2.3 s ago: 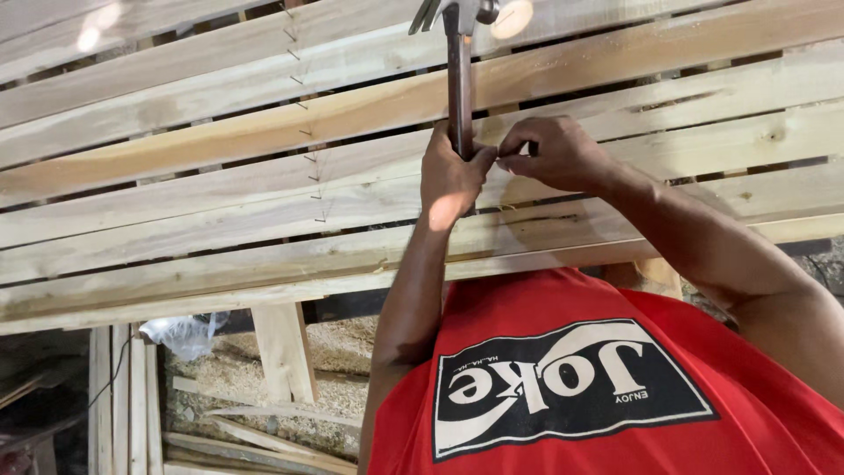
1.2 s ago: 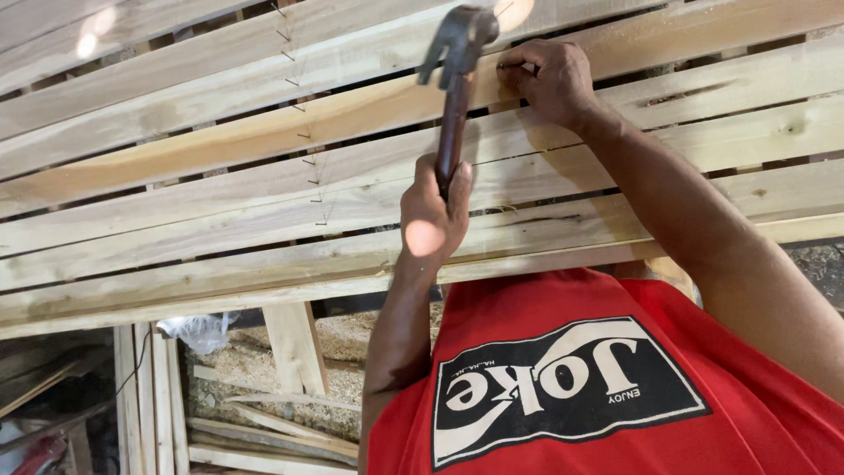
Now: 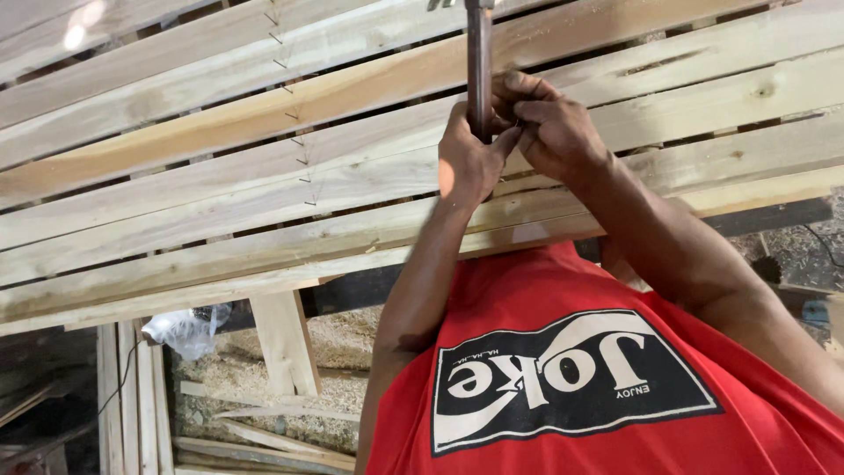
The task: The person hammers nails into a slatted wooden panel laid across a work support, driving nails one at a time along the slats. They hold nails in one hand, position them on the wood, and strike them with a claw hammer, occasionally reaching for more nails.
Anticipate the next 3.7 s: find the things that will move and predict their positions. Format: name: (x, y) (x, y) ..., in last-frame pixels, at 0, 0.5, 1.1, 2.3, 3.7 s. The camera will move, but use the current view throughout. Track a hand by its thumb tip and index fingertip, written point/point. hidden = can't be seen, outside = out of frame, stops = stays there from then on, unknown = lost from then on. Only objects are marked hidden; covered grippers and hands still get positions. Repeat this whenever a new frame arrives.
claw hammer with dark wooden handle: (480, 69) (451, 95) (442, 96) (464, 141) (441, 202)
single steel nail: hidden (500, 147) (496, 108) stops
left hand: (516, 131)/(491, 112) (495, 149)/(474, 139) (477, 144)/(459, 145) (468, 185)/(448, 185) (450, 239)/(438, 241)
right hand: (518, 107)/(511, 84) (514, 138)/(506, 139) (500, 107)/(501, 101) (494, 107)/(495, 98) (511, 136)/(512, 131)

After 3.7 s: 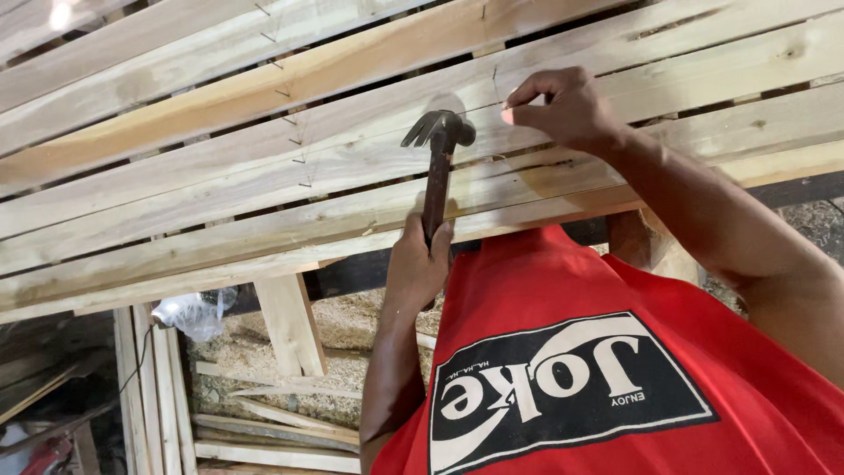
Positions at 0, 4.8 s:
claw hammer with dark wooden handle: (438, 185) (370, 71)
left hand: (448, 224)/(436, 227) (399, 124)/(371, 110)
right hand: (513, 112)/(515, 107) outside

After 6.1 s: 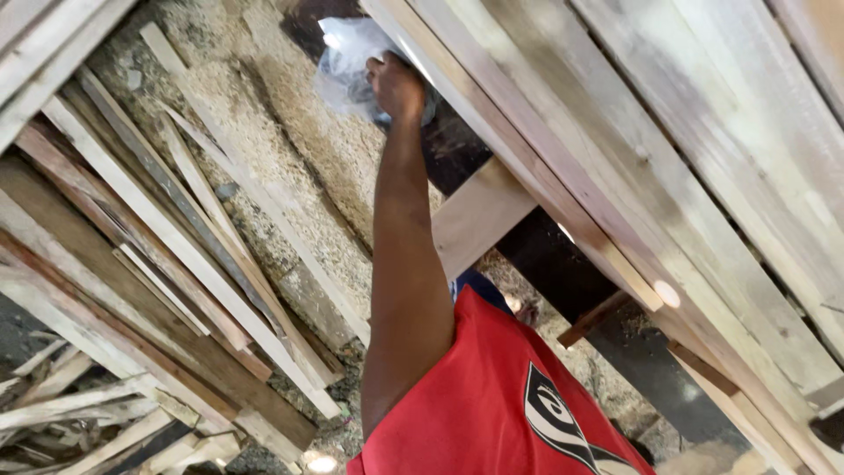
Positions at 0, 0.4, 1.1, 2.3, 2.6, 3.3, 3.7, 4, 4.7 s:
handful of steel nails: hidden hidden (404, 102) (494, 223) (505, 244) (518, 240) (512, 236) (506, 239) (503, 229)
left hand: (408, 47)/(391, 42) (420, 31)/(400, 46) (403, 77)/(397, 73) (411, 99)/(408, 106) (411, 69)/(406, 67) (394, 42)/(398, 49) (400, 62)/(400, 66) (400, 77)/(404, 83) (499, 238)/(497, 226)
right hand: (617, 391)/(619, 378) (600, 371)/(602, 360) (571, 333)/(573, 321) (491, 193)/(487, 210) (502, 213)/(498, 230) (514, 214)/(504, 222) (510, 213)/(499, 215) (509, 215)/(495, 218) (512, 204)/(486, 209)

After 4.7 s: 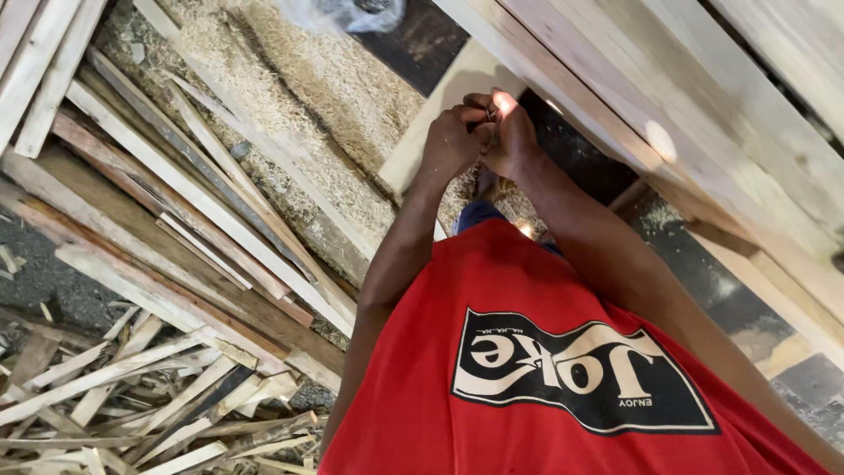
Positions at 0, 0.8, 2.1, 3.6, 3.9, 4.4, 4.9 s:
handful of steel nails: (489, 116) (532, 167) (508, 143) (634, 430) (710, 413) outside outside
left hand: (485, 126)/(483, 113) (517, 192)/(509, 192) (486, 170)/(484, 162) outside (706, 421)/(721, 409) outside outside
right hand: (496, 86)/(469, 96) (553, 137)/(528, 140) (518, 116)/(501, 122) (660, 430)/(663, 421) (740, 414)/(751, 406) outside outside

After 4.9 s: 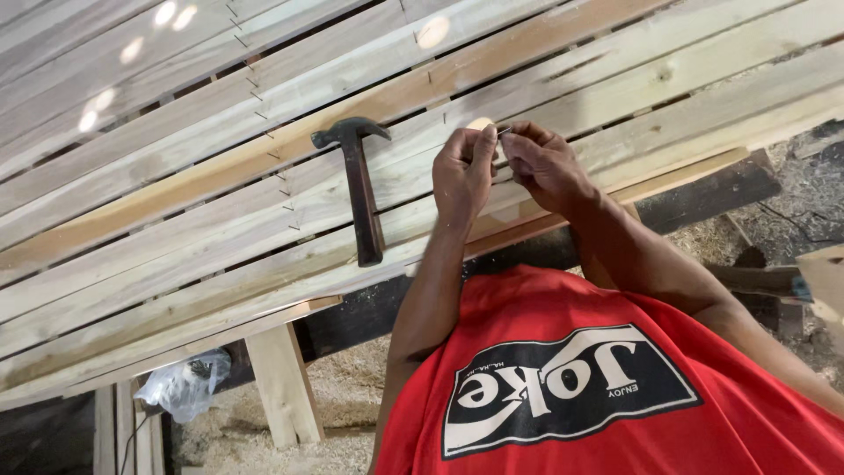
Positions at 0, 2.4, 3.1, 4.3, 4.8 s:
claw hammer with dark wooden handle: (360, 189) outside outside outside outside
single steel nail: (502, 131) hidden outside hidden hidden
left hand: (490, 129)/(490, 145) outside outside outside outside/(484, 16)

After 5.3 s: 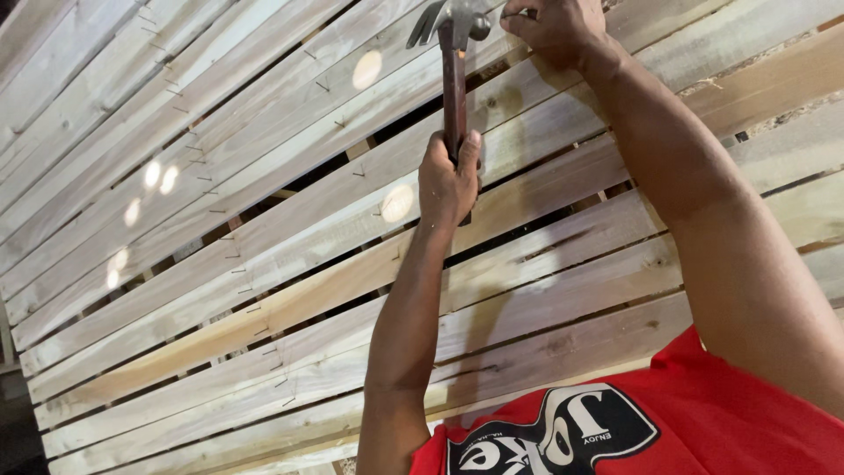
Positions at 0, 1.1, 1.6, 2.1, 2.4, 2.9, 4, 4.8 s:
claw hammer with dark wooden handle: (454, 99) (481, 80) (474, 128) (455, 125) (457, 127) (465, 139) (487, 120) (532, 186)
single steel nail: hidden hidden (524, 167) (523, 151) (536, 99) (542, 62) hidden hidden
left hand: (477, 132)/(465, 143) (517, 123)/(488, 111) (518, 171)/(504, 164) (512, 153)/(497, 151) (499, 153)/(492, 156) (493, 177)/(481, 183) (521, 179)/(491, 165) (550, 247)/(527, 227)

